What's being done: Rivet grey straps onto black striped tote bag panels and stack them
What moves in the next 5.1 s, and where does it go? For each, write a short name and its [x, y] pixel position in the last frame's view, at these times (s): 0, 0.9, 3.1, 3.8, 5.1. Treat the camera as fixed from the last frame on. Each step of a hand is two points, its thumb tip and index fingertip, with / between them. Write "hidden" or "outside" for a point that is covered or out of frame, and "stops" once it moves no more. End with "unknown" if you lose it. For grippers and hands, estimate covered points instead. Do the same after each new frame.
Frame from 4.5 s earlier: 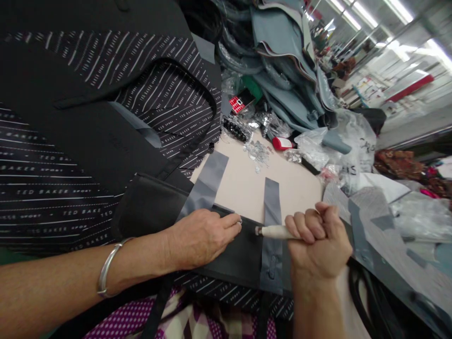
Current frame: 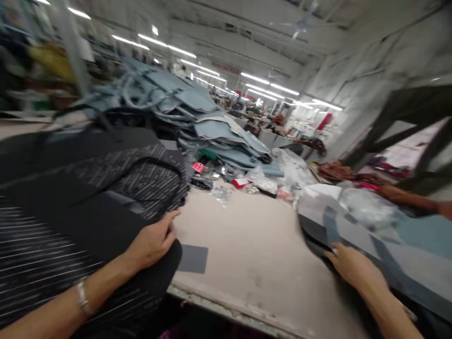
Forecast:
white-handled rivet setting tool: [335, 251] [171, 334] hidden [230, 291] [229, 280]
black striped tote panel with grey straps: [364, 247] [348, 238] stops
black striped tote panel with grey straps: [71, 235] outside [163, 294] [180, 273] hidden
left hand: [172, 228]/[178, 214] outside/[174, 263] [194, 235]/[184, 230] [204, 248]/[200, 249] unknown
right hand: [322, 251]/[325, 251] [152, 321]/[134, 334] unknown

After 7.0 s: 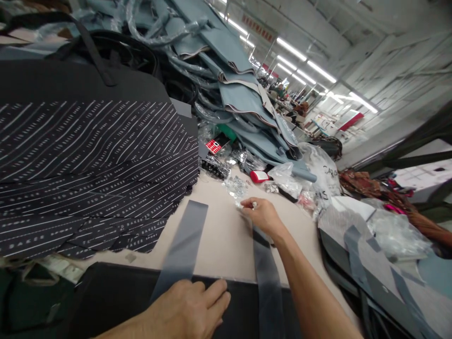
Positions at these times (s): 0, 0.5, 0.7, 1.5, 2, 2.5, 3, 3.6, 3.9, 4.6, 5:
white-handled rivet setting tool: [256, 206] [247, 203] [253, 205] [252, 213] [251, 211] [254, 217] [253, 217] [255, 206] [256, 209] [248, 218] [261, 241]
black striped tote panel with grey straps: [205, 306] [204, 305] [205, 307] [201, 313] [197, 320] [197, 323] [197, 320] [201, 313] [201, 313] [199, 320] [197, 324]
small silver metal washer: hidden hidden hidden hidden hidden hidden hidden hidden [233, 216] [231, 214] [237, 229]
left hand: [216, 320]/[230, 300] [218, 318]/[228, 300] [218, 316]/[228, 299] [217, 319]/[228, 302] [217, 322]/[225, 310] [217, 324]/[223, 311] [218, 322]/[224, 310] [217, 319]/[227, 307] [217, 318]/[227, 304] unknown
right hand: [245, 209]/[240, 206] [240, 210]/[236, 212] [244, 214]/[240, 214] [236, 211]/[239, 213] [232, 207]/[237, 208] [232, 207]/[236, 207] [233, 208]/[235, 207] [245, 206]/[239, 199] [248, 210]/[239, 204] [236, 218]/[232, 211] [239, 233]/[237, 224]

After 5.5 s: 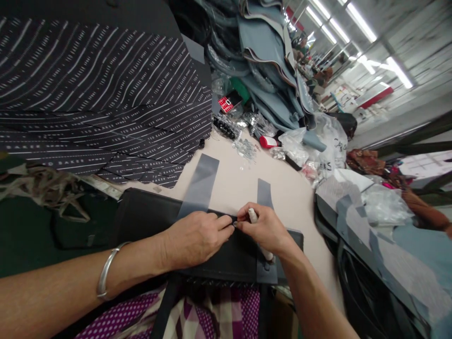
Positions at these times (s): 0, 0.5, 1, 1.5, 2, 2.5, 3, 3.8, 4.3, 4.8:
white-handled rivet setting tool: [260, 234] [257, 234] [282, 233] [265, 224] [256, 215] [252, 218] [238, 224] [262, 305] outside [399, 318]
black striped tote panel with grey straps: [212, 245] [212, 247] [212, 246] [210, 248] [211, 254] [221, 242] [219, 246] [202, 237] [323, 227] [376, 240]
small silver metal washer: [235, 224] [235, 221] [236, 221] [235, 222] [235, 222] hidden hidden hidden [373, 224] hidden
left hand: [225, 238]/[230, 233] [224, 239]/[232, 231] [223, 237]/[233, 230] [224, 237]/[233, 231] [224, 238]/[231, 233] [224, 238]/[227, 233] [222, 235]/[231, 231] [222, 230]/[235, 225] unknown
right hand: [240, 224]/[239, 222] [241, 223]/[238, 220] [294, 204]/[289, 205] [302, 204]/[292, 209] [286, 201]/[273, 214] [237, 196]/[226, 213] [217, 207]/[215, 223] [258, 305]/[268, 262] outside [341, 286]/[337, 276]

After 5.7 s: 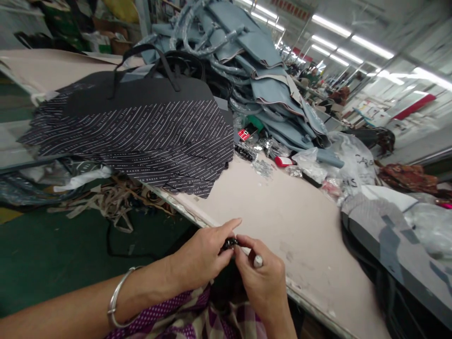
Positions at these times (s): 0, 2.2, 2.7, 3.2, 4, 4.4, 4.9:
white-handled rivet setting tool: [258, 262] hidden hidden hidden [262, 259] [266, 257] [260, 251]
black striped tote panel with grey straps: [141, 122] [153, 141] [172, 153] [216, 219] [219, 244] [226, 237] [228, 226]
left hand: [229, 249]/[241, 221] [131, 96]/[125, 96] [158, 106]/[146, 107] [211, 172]/[199, 171] [218, 222]/[227, 204] [230, 227]/[230, 216] [240, 213]/[242, 212]

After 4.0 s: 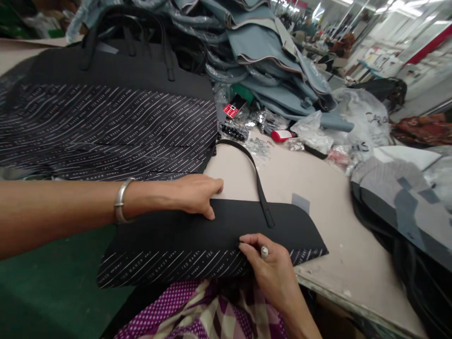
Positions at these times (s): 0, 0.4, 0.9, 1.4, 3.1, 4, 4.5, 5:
white-handled rivet setting tool: [264, 252] [268, 251] [261, 244] [257, 244] hidden [266, 162] [295, 174] [270, 212]
black striped tote panel with grey straps: [212, 245] [214, 241] [218, 223] [215, 215] [229, 236] [224, 210] [216, 217] [218, 224]
small silver metal washer: hidden hidden hidden hidden hidden [254, 163] [271, 169] [246, 209]
left hand: [210, 217]/[220, 195] [222, 224]/[221, 211] [233, 205]/[236, 203] [233, 209]/[236, 218] [213, 259]/[222, 252] [239, 223]/[249, 214] [239, 222]/[246, 215] [238, 223]/[244, 217]
right hand: [244, 243]/[239, 244] [244, 241]/[241, 244] [243, 237]/[238, 238] [240, 235]/[234, 237] [309, 279]/[281, 254] [260, 168]/[254, 165] [273, 169]/[268, 165] [251, 207]/[247, 207]

